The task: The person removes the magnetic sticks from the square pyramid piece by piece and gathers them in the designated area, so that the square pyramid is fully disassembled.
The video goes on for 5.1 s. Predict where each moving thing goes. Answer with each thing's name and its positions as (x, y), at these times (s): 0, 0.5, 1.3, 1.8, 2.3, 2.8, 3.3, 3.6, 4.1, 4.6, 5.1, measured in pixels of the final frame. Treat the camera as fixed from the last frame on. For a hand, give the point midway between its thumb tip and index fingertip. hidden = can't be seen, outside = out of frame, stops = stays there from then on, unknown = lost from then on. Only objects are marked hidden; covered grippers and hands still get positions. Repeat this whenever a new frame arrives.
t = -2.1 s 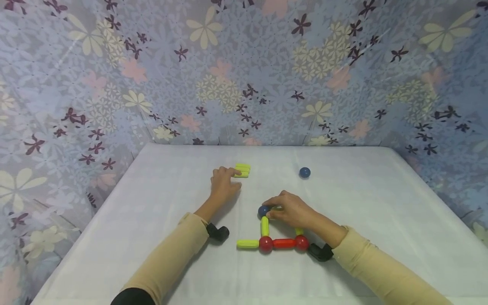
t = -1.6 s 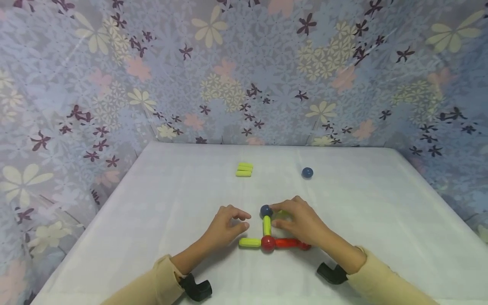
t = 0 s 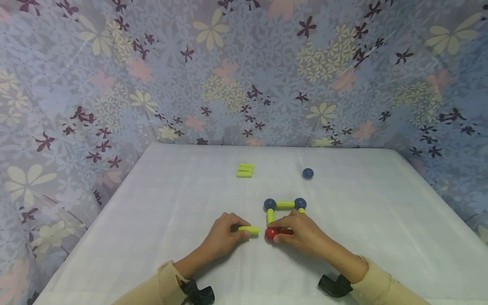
yellow-green magnetic stick: (249, 230) (240, 197) (245, 175) stops
yellow-green magnetic stick: (271, 217) (271, 217) (271, 217) (271, 217) (271, 217) (269, 219) (261, 231) stops
yellow-green magnetic stick: (285, 205) (285, 205) (285, 205) (285, 205) (285, 205) (281, 205) (273, 214) stops
yellow-green magnetic stick: (302, 211) (302, 211) (302, 211) (302, 211) (302, 211) (301, 220) (295, 230) (292, 231) (292, 232) (293, 232) (290, 222)
red magnetic ball: (271, 234) (271, 234) (269, 235) (268, 236) (268, 236) (268, 236) (262, 249) stops
red magnetic ball: (305, 241) (305, 241) (305, 241) (305, 241) (305, 241) (304, 233) (298, 244) (296, 244) stops
red magnetic stick: (285, 232) (285, 231) (284, 233) (283, 234) (286, 236) (286, 236) (279, 247) stops
blue magnetic ball: (270, 205) (270, 205) (270, 205) (270, 205) (270, 205) (267, 203) (259, 213) stops
blue magnetic ball: (300, 203) (300, 203) (300, 203) (300, 203) (300, 203) (294, 203) (287, 210) hidden hidden hidden (287, 212)
left hand: (257, 229) (247, 196) (251, 174) (249, 174) (266, 196) (276, 203) (268, 213) (267, 212) (267, 212) (267, 211) (271, 239)
right hand: (277, 233) (277, 233) (275, 234) (274, 232) (287, 206) (288, 206) (281, 214) (276, 215) (275, 215) (274, 215) (285, 243)

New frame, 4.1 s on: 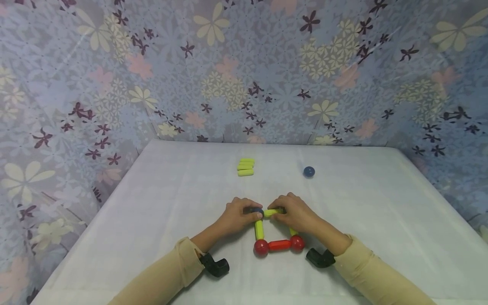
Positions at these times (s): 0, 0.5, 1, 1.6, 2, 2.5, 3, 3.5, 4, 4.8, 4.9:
yellow-green magnetic stick: (259, 230) (259, 230) (259, 228) (259, 226) (257, 226) (255, 218) (254, 212) (255, 213) (255, 214) (258, 218) (259, 218)
yellow-green magnetic stick: (271, 213) (271, 212) (273, 212) (273, 213) (274, 212) (279, 207) (282, 206) hidden hidden hidden hidden
yellow-green magnetic stick: (294, 231) (294, 232) (291, 221) (291, 222) (292, 221) (301, 218) (307, 221) (310, 220) (312, 218) (316, 223) (318, 223)
red magnetic ball: (261, 247) (261, 247) (262, 246) (260, 247) (256, 245) (245, 229) (239, 218) (241, 220) (240, 214) (243, 218) (237, 217)
red magnetic ball: (297, 243) (297, 243) (296, 242) (295, 242) (298, 242) (312, 238) hidden hidden hidden (332, 234) (334, 234)
red magnetic stick: (279, 246) (279, 246) (279, 246) (277, 246) (280, 245) (294, 242) (303, 243) (301, 242) (309, 249) (313, 251) (313, 251)
blue magnetic ball: (258, 212) (258, 212) (257, 213) (257, 215) (258, 213) (264, 207) (266, 204) (266, 205) (271, 215) stops
blue magnetic ball: hidden hidden (288, 211) (288, 211) (289, 210) (295, 206) (296, 205) (298, 204) (303, 209) (305, 210) (307, 211)
left hand: (268, 211) (268, 210) (272, 238) (273, 247) (269, 245) (253, 228) (249, 217) stops
right hand: (276, 214) (275, 213) (286, 242) (285, 244) (288, 245) (302, 241) (296, 223) (263, 207) (267, 216) stops

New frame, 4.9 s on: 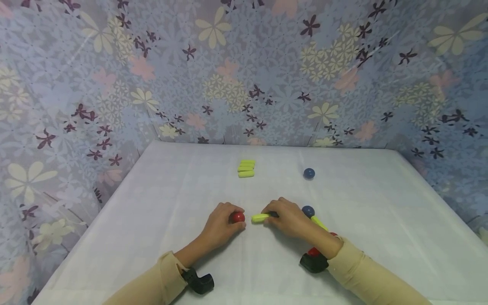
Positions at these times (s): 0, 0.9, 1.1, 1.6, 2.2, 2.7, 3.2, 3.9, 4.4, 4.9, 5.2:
yellow-green magnetic stick: (260, 219) (262, 219) (262, 219) (263, 219) (264, 219) (263, 218) (262, 217) (262, 217) (237, 195) (227, 165) (227, 164)
red magnetic ball: (238, 218) (265, 169) stops
left hand: (251, 218) (273, 168) (274, 167) (275, 168) (274, 168) (265, 177) (265, 216) (267, 216) (242, 194) (231, 165) (231, 164)
right hand: (269, 218) (271, 219) (271, 219) (272, 217) (284, 216) stops

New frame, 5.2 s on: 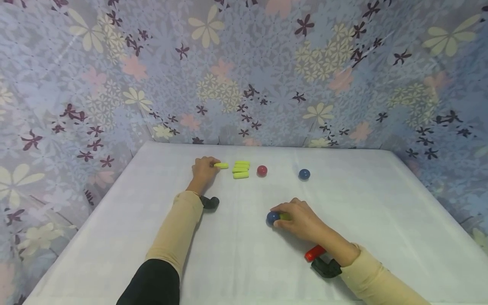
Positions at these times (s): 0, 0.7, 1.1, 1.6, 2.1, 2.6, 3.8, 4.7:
yellow-green magnetic stick: (285, 217) (288, 217) (281, 219) (273, 222) stops
red magnetic ball: hidden (329, 243) (321, 245) (314, 249) (308, 255) (314, 253) stops
red magnetic stick: (315, 252) (316, 252) (307, 256) (300, 259) (291, 262) (298, 261) stops
blue magnetic ball: (273, 219) (273, 218) (265, 221) (258, 223) (256, 220) (250, 209) (273, 171) (276, 175)
blue magnetic ball: hidden (302, 214) (294, 216) (288, 218) stops
left hand: (226, 165) (224, 164) (248, 192) (269, 222) (267, 220) (260, 206) (282, 171) (274, 194)
right hand: (279, 217) (297, 216) (289, 218) (282, 221) (281, 222) (284, 222) (287, 218) (291, 219)

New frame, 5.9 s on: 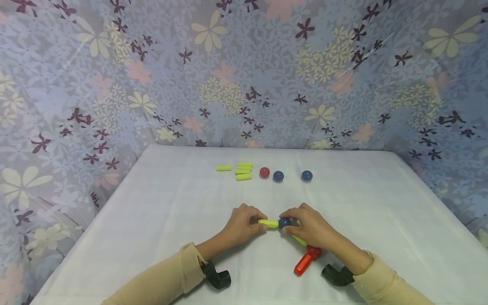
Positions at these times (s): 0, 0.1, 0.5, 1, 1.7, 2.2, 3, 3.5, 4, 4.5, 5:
yellow-green magnetic stick: (268, 223) (268, 223) (242, 204) (223, 173) stops
yellow-green magnetic stick: (300, 240) (300, 240) (300, 240) (300, 240) (298, 236) (281, 231) stops
red magnetic ball: (314, 251) (314, 251) (315, 251) (315, 250) (303, 238) (296, 229) stops
red magnetic stick: (303, 264) (304, 264) (305, 264) (305, 264) (307, 264) (304, 253) stops
blue magnetic ball: (284, 223) (284, 223) (284, 224) (283, 225) (284, 226) (265, 232) (263, 232) (263, 231) (256, 225) (281, 186) (291, 177)
left hand: (273, 222) (273, 222) (246, 202) (228, 172) (229, 171) (229, 170) (267, 224) (275, 230) (268, 225) (291, 184) (300, 176)
right hand: (287, 224) (287, 223) (287, 224) (287, 224) (305, 238) (288, 231) stops

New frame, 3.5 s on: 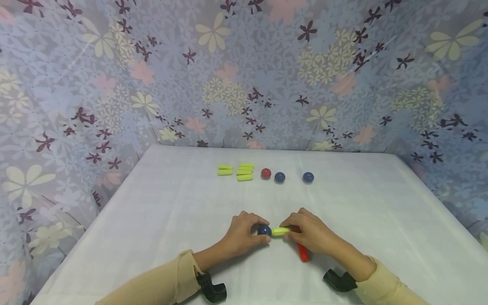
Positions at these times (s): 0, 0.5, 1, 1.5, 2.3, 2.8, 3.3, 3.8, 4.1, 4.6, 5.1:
yellow-green magnetic stick: (281, 231) (281, 232) (281, 233) (282, 234) (282, 234) (284, 231) (284, 230) (283, 227) (276, 223) (231, 188) (226, 174)
blue magnetic ball: (265, 231) (258, 226) (283, 187) (292, 178) stops
left hand: (276, 231) (269, 225) (292, 185) (301, 177) (301, 172) (292, 203) (288, 230) (288, 226) (281, 223) (238, 188) (232, 174)
right hand: (288, 231) (289, 232) (289, 232) (290, 233) (300, 226) stops

